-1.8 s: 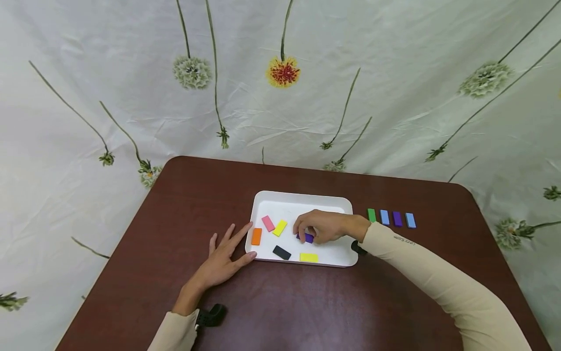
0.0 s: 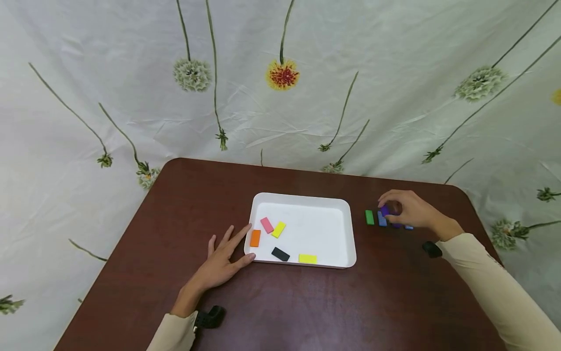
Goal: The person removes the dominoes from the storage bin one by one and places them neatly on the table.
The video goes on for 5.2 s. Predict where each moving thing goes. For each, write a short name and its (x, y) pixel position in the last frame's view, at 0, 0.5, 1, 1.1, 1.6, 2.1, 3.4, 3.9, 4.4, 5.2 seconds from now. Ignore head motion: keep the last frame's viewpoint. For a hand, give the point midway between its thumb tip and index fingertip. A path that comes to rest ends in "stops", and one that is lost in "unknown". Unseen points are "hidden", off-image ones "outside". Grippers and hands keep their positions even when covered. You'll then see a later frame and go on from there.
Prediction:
purple domino: (386, 211) (416, 219) (417, 222) (420, 222) (422, 224) (422, 223) hidden (421, 221) stops
right hand: (371, 213) (399, 220) (404, 223) (406, 225) (407, 226) (407, 226) (382, 216) (339, 221) (307, 239) (297, 255)

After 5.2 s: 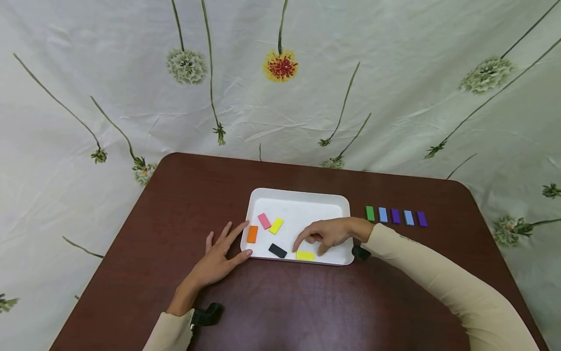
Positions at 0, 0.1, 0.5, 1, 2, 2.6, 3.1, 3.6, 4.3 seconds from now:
yellow domino: (305, 255) (305, 255) (308, 256) (308, 253) (329, 227) (362, 223) (374, 233) stops
right hand: (296, 252) (295, 253) (297, 256) (298, 253) (318, 228) (351, 225) (362, 235) stops

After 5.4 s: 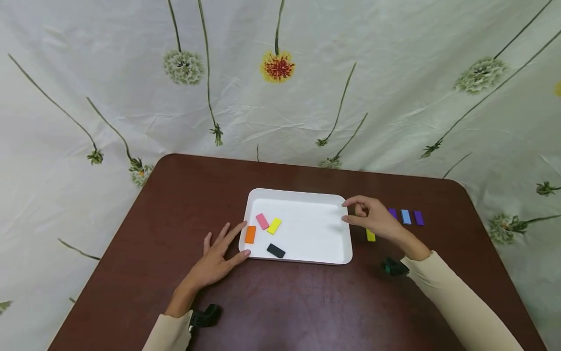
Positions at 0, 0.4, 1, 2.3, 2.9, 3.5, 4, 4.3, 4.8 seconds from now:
pink domino: (262, 221) (262, 221) (262, 221) (262, 220) (271, 210) (309, 203) (356, 209) (377, 220) (385, 232)
right hand: (332, 213) (295, 212) (257, 213) (250, 221) (259, 212) (297, 205) (344, 211) (364, 222) (372, 232)

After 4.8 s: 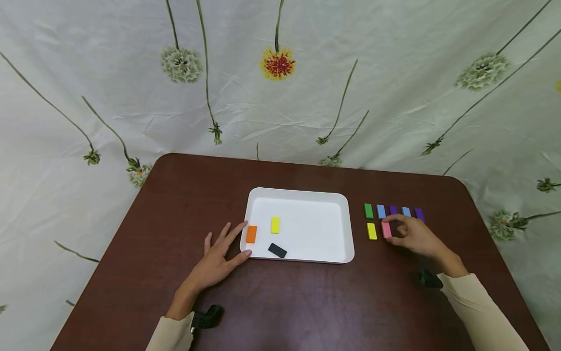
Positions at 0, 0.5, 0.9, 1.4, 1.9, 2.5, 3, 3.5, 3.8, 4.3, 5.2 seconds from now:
yellow domino: (275, 225) (275, 225) (275, 225) (275, 225) (275, 225) (275, 225) (275, 225) (275, 225) (275, 225) (275, 226) (287, 219)
right hand: (373, 230) (371, 231) (371, 231) (372, 232) (367, 226) (329, 210) (286, 215) (267, 221) (265, 224) (264, 225) (276, 219)

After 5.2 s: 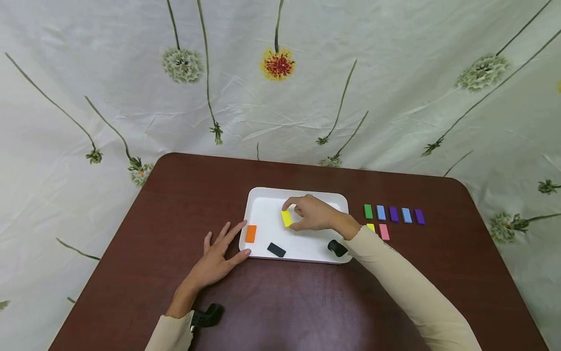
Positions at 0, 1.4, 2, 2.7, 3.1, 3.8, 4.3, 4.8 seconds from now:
yellow domino: (287, 218) (395, 219) (424, 234) stops
right hand: (276, 218) (383, 220) (411, 234) (412, 235) (412, 235) (408, 231) (372, 224) (331, 217)

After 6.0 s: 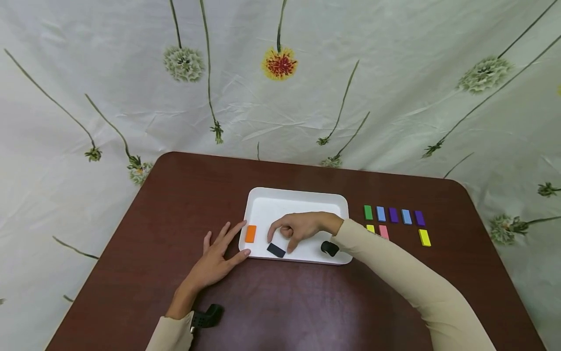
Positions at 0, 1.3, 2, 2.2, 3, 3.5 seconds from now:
black domino: (276, 251) (276, 249) (305, 221) (321, 214) (397, 221) (411, 234)
right hand: (269, 247) (268, 249) (294, 223) (310, 216) (382, 222) (398, 236)

